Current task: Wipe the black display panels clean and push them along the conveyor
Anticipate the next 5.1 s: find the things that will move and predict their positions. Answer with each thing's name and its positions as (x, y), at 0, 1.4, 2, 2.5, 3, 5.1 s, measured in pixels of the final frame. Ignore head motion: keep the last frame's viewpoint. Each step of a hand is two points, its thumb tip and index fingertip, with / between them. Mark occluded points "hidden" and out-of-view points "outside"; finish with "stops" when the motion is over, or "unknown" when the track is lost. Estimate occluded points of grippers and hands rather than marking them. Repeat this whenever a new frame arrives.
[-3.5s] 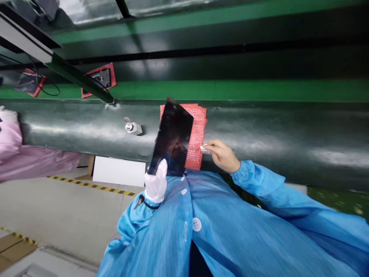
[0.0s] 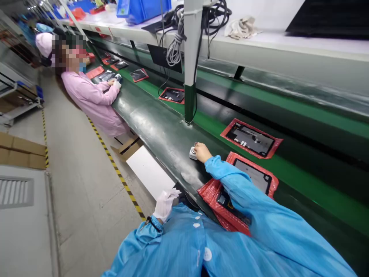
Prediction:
black display panel: (248, 185) (248, 185) (248, 185) (248, 185) (248, 185) (221, 168)
small white wiping cloth: (194, 149) (228, 174) (231, 181) (240, 187) (243, 185) (280, 201)
left hand: (172, 196)/(180, 194) (221, 211)/(226, 198) (221, 211)/(224, 196) (220, 210)/(223, 194) (218, 208)/(221, 192) (202, 167)/(203, 166)
right hand: (195, 151)/(193, 153) (232, 166)/(228, 168) (227, 184)/(223, 186) (245, 188)/(238, 187) (242, 189)/(235, 190) (272, 202)/(267, 200)

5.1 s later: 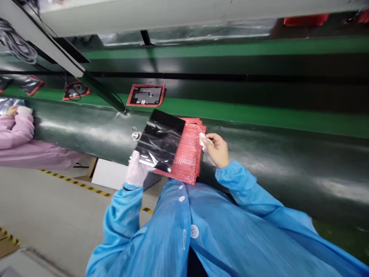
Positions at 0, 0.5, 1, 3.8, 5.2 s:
black display panel: (160, 140) (180, 153) (181, 153) (171, 108) (160, 96)
red bubble-wrap sleeve: (184, 152) (184, 152) (184, 152) (174, 104) (161, 96)
small white wiping cloth: (202, 139) (187, 141) (171, 161) (212, 148) (197, 137)
left hand: (137, 150)/(143, 148) (170, 170)/(174, 167) (173, 170)/(176, 167) (168, 88)/(168, 95) (175, 164)/(180, 159)
right hand: (197, 144)/(197, 143) (187, 147)/(183, 148) (175, 153)/(173, 155) (216, 147)/(206, 143) (196, 139)/(188, 141)

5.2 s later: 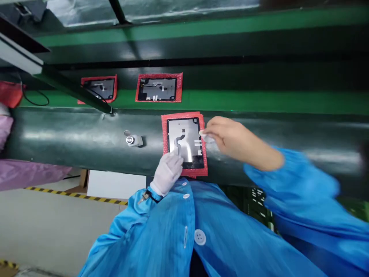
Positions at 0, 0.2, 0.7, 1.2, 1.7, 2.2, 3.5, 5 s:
black display panel: (186, 142) (186, 142) (186, 142) (186, 142) (186, 142) (186, 142) (178, 148) (181, 146)
small white wiping cloth: (205, 136) (182, 144) (195, 133) (174, 134) (184, 160) (189, 139) (192, 125) (180, 176)
left hand: (181, 167)/(185, 159) (188, 176)/(192, 164) (188, 175)/(192, 164) (184, 171)/(192, 165) (182, 171)/(190, 165) (198, 163)/(196, 156) (166, 162)/(171, 162) (168, 163)/(178, 164)
right hand: (204, 139)/(195, 142) (188, 140)/(182, 140) (191, 131)/(187, 133) (177, 143)/(173, 145) (186, 154)/(181, 155) (190, 146)/(186, 147) (192, 135)/(186, 135) (185, 178)/(179, 181)

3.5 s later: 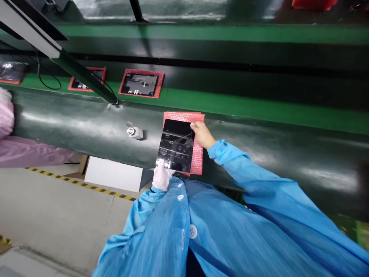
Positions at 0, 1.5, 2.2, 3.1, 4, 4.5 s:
black display panel: (176, 145) (179, 143) (177, 138) (175, 140) (178, 142) (171, 81)
red bubble-wrap sleeve: (184, 144) (184, 144) (184, 144) (184, 144) (181, 139) (174, 78)
small white wiping cloth: (193, 125) (175, 172) (187, 160) (199, 147) (198, 148) (212, 150)
left hand: (163, 157)/(168, 158) (165, 158)/(174, 161) (168, 155)/(169, 158) (164, 143)/(161, 141) (168, 136)/(166, 132) (175, 66)/(170, 70)
right hand: (191, 134)/(186, 135) (179, 174)/(173, 176) (192, 166)/(183, 164) (200, 147)/(193, 146) (201, 150)/(191, 148) (215, 152)/(208, 145)

